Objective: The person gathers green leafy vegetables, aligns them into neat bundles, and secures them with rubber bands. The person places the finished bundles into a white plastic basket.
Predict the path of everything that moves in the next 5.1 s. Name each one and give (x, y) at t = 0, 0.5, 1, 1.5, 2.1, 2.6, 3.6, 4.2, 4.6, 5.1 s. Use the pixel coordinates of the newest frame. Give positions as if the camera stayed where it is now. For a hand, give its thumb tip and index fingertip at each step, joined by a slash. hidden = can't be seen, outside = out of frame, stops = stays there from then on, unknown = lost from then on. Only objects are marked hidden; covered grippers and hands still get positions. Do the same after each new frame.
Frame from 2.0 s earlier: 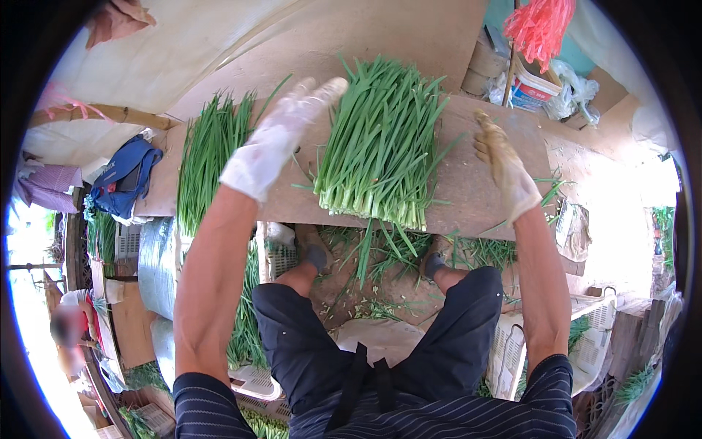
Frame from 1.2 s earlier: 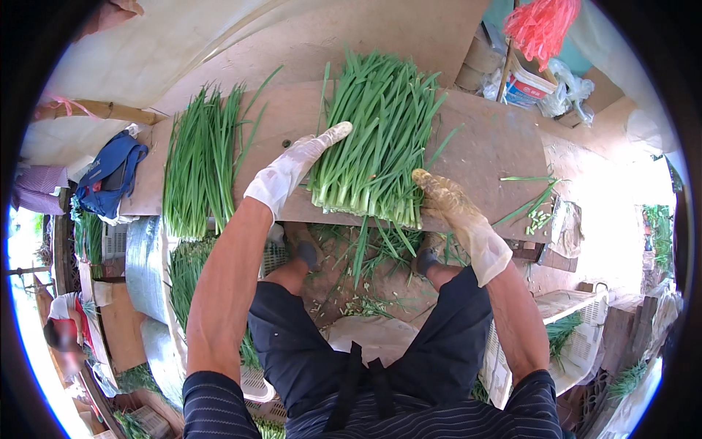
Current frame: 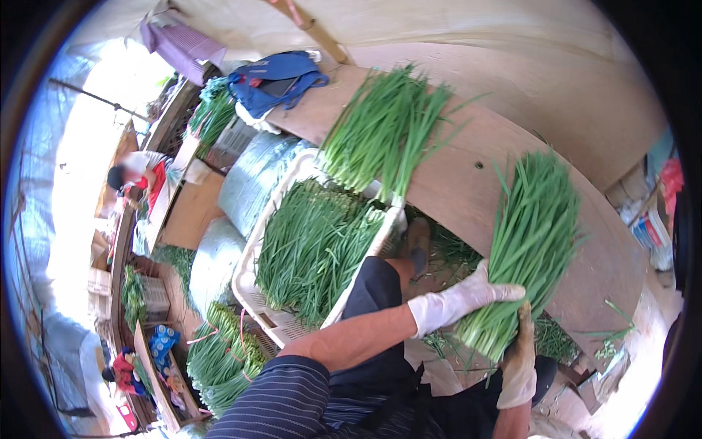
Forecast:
bunch of green garlic chives: (526, 250) (518, 254) (517, 249) (517, 249) (518, 249) (512, 249) (571, 163) (564, 178) (535, 177) (533, 196)
left hand: (523, 292)/(503, 262) (508, 310)/(496, 270) (511, 314)/(497, 271) (512, 312)/(496, 279) (511, 317)/(492, 278) (498, 321)/(493, 278) (530, 236)/(544, 176) (531, 231)/(537, 187) (534, 176)/(526, 179) (534, 208)/(493, 159)
right hand: (523, 305)/(512, 294) (522, 319)/(507, 307) (526, 310)/(507, 300) (527, 307)/(508, 298) (519, 305)/(503, 297) (516, 313)/(505, 304) (541, 237)/(564, 188) (548, 228)/(551, 189) (537, 179)/(520, 178) (547, 199)/(539, 237)

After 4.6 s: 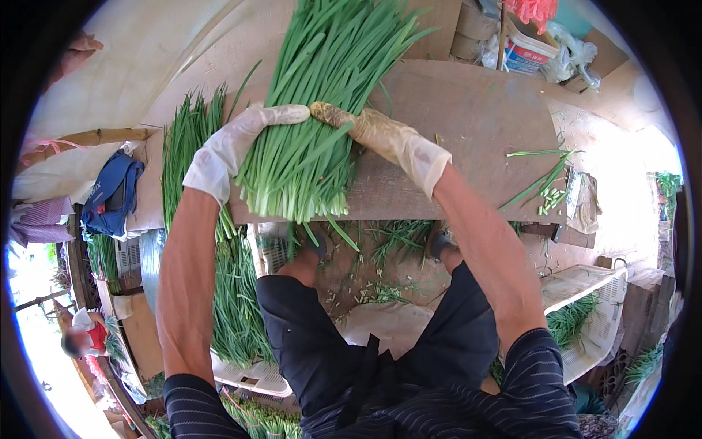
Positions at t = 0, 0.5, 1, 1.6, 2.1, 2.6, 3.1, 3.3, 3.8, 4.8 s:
bunch of green garlic chives: (318, 110) (343, 124) (355, 126) (346, 115) (356, 119) (352, 114) (358, 109) (361, 107) (342, 102) (319, 101)
long dark-bladed knife: (565, 211) (565, 211) (565, 211) (565, 211) (565, 211) (565, 211) (565, 211) (565, 211) (565, 211) (580, 199)
left hand: (304, 114)/(314, 118) (348, 135)/(292, 120) (372, 154)/(302, 123) (354, 144)/(295, 112) (360, 156)/(304, 108) (362, 154)/(310, 116) (362, 160)/(312, 108) (357, 157)/(324, 114) (327, 152)/(294, 118) (300, 165)/(275, 118)
right hand: (314, 113)/(322, 117) (352, 116)/(384, 153) (408, 155)/(413, 196) (320, 172)/(321, 166) (348, 175)/(363, 190) (312, 193)/(360, 193) (323, 195)/(364, 190) (361, 245)/(375, 250) (544, 260)/(541, 256) (565, 219)/(568, 215)

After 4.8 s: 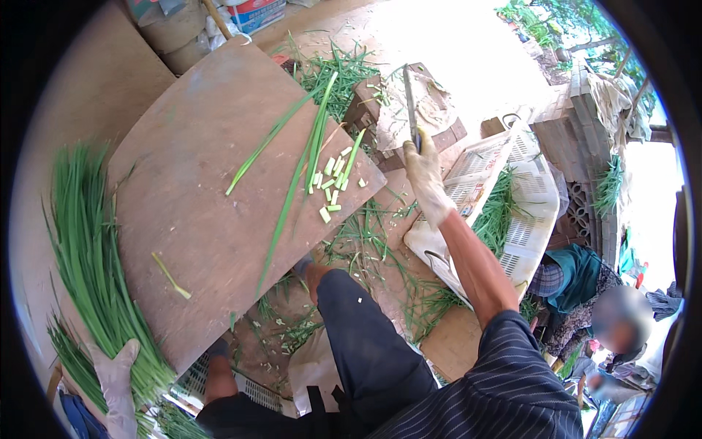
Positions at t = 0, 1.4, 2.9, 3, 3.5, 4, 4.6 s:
bunch of green garlic chives: (97, 274) (108, 278) (118, 265) (120, 262) (123, 255) (117, 269) (116, 275)
long dark-bladed knife: (411, 108) (237, 265) (139, 399) stops
left hand: (129, 344)/(89, 320) (140, 319)/(95, 294) (145, 290)/(103, 274) (141, 284)/(106, 273) (146, 279)/(110, 270) (138, 288)/(104, 272) (139, 301)/(108, 273)
right hand: (408, 143)/(411, 133) (331, 300)/(313, 281) (163, 381)/(146, 375) (164, 384)/(147, 376) (161, 385)/(145, 376) (155, 387)/(140, 377) (153, 388)/(138, 376)

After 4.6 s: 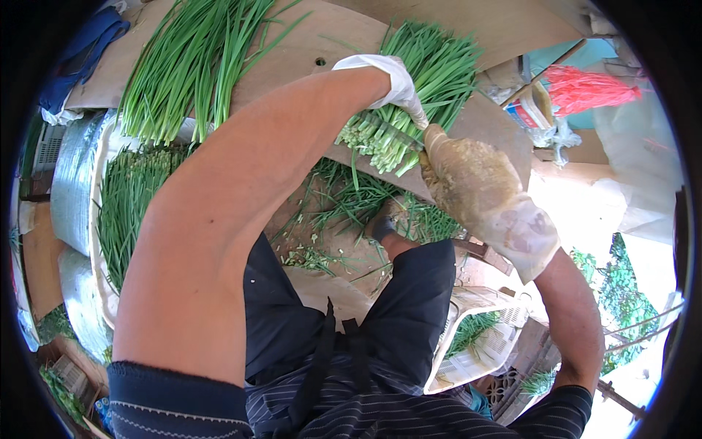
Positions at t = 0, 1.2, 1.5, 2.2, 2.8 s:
bunch of green garlic chives: (417, 93) (409, 94) (410, 94) (400, 95) (403, 94)
left hand: (420, 124)/(383, 71) (411, 133)/(365, 63) (417, 132)/(368, 63) (400, 123)/(359, 62) (406, 126)/(367, 67)
right hand: (428, 160)/(437, 145) (432, 180)/(432, 163) (446, 171)/(446, 158) (423, 170)/(424, 148) (426, 169)/(427, 153)

